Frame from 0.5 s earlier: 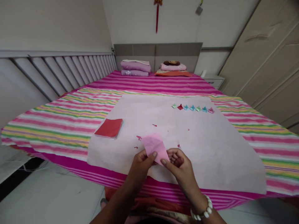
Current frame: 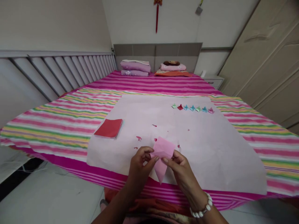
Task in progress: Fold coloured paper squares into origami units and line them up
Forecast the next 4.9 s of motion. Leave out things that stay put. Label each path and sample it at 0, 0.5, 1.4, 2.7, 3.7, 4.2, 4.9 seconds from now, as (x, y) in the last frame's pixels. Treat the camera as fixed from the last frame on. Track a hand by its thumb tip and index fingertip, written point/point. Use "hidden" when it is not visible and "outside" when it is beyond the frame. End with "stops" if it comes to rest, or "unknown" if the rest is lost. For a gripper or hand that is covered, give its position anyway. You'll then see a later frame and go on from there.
pink origami paper: (162, 156) (163, 162) (159, 171) (163, 164) (160, 165) (162, 164) (163, 158)
left hand: (157, 157)/(153, 153) (158, 157)/(156, 159) (162, 154)/(159, 160) (157, 157)/(152, 166) (159, 161)/(159, 151) (160, 168)/(162, 153) (159, 155)/(154, 141)
right hand: (163, 158)/(162, 151) (167, 153)/(169, 142) (155, 166)/(162, 170) (168, 152)/(168, 159) (163, 158)/(159, 158) (170, 159)/(166, 156) (166, 157)/(167, 159)

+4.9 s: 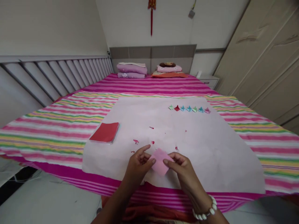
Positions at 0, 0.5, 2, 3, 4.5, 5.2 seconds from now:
pink origami paper: (161, 162) (161, 153) (160, 158) (158, 160) (165, 172) (159, 163)
left hand: (157, 158)/(151, 144) (159, 158)/(154, 154) (157, 163)/(152, 145) (159, 163)/(161, 163) (158, 167)/(159, 167) (149, 156)/(150, 146)
right hand: (163, 161)/(164, 162) (162, 159)/(162, 159) (165, 164)/(164, 163) (168, 161)/(162, 162) (165, 174)/(162, 150) (163, 163)/(164, 163)

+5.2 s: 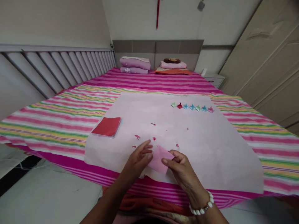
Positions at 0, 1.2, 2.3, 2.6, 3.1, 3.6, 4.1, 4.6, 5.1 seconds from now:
pink origami paper: (160, 159) (161, 166) (159, 156) (158, 157) (160, 164) (159, 166) (159, 158) (157, 159) (158, 161)
left hand: (150, 151)/(151, 142) (157, 160)/(159, 165) (159, 160)/(158, 164) (159, 161)/(156, 162) (157, 161)/(154, 165) (157, 162)/(153, 167) (158, 157)/(157, 154) (156, 159)/(156, 147) (159, 164)/(161, 153)
right hand: (164, 159)/(165, 159) (168, 163)/(162, 157) (163, 157)/(164, 161) (163, 159)/(162, 149) (164, 156)/(159, 155) (161, 158)/(159, 156) (159, 159)/(159, 160) (161, 157)/(156, 156) (166, 159)/(160, 159)

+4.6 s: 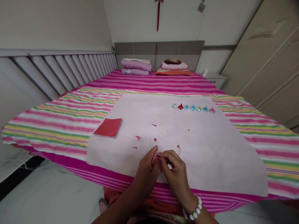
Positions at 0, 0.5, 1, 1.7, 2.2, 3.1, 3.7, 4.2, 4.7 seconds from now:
pink origami paper: (157, 160) (159, 162) (160, 157) (163, 158) (162, 155) stops
left hand: (157, 159)/(157, 147) (160, 165)/(162, 154) (157, 155)/(157, 151) (161, 163)/(161, 169) (163, 161)/(162, 169) (158, 159)/(155, 155) (160, 159)/(158, 159) (158, 159)/(159, 162) (159, 160)/(160, 157)
right hand: (162, 158)/(157, 156) (167, 160)/(161, 160) (162, 158)/(161, 150) (164, 155)/(164, 155) (166, 152)/(163, 150) (163, 159)/(165, 147) (161, 162)/(163, 159) (166, 162)/(164, 160) (162, 161)/(163, 157)

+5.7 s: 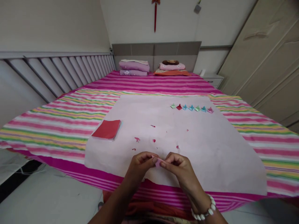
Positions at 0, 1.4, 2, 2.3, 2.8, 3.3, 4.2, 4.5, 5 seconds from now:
left hand: (159, 159)/(159, 160) (158, 157)/(158, 159) (161, 159)/(165, 161) (157, 161)/(160, 153) (158, 156)/(158, 150) (158, 154)/(158, 158) (164, 161)/(162, 167) (164, 163)/(162, 172) (166, 166)/(166, 175)
right hand: (161, 162)/(166, 167) (161, 161)/(161, 163) (161, 158)/(155, 157) (162, 160)/(156, 158) (164, 160)/(157, 164) (162, 156)/(165, 149) (165, 157)/(167, 159) (164, 156)/(166, 161) (165, 155)/(168, 161)

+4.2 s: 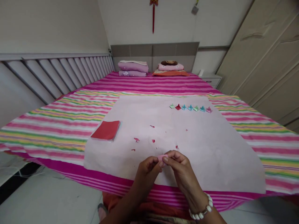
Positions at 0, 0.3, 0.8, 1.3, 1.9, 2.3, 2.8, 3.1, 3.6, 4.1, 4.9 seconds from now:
pink origami paper: (162, 160) (161, 163) (163, 163) (161, 165) (160, 162) (160, 165) (160, 166) (159, 162) (159, 162) (159, 161) (156, 162)
left hand: (163, 162)/(162, 167) (163, 163)/(162, 172) (165, 166)/(165, 175) (159, 159)/(158, 171) (159, 163)/(155, 161) (162, 165)/(159, 166) (160, 165)/(160, 166) (161, 165)/(158, 167) (156, 161)/(156, 159) (158, 164)/(159, 159) (156, 162)/(154, 165)
right hand: (165, 157)/(166, 159) (163, 157)/(165, 161) (164, 155)/(167, 162) (161, 157)/(161, 158) (162, 161)/(164, 159) (160, 166)/(161, 164) (163, 165)/(165, 164) (163, 165)/(162, 164) (160, 162)/(161, 154) (160, 163)/(162, 159) (160, 162)/(155, 165)

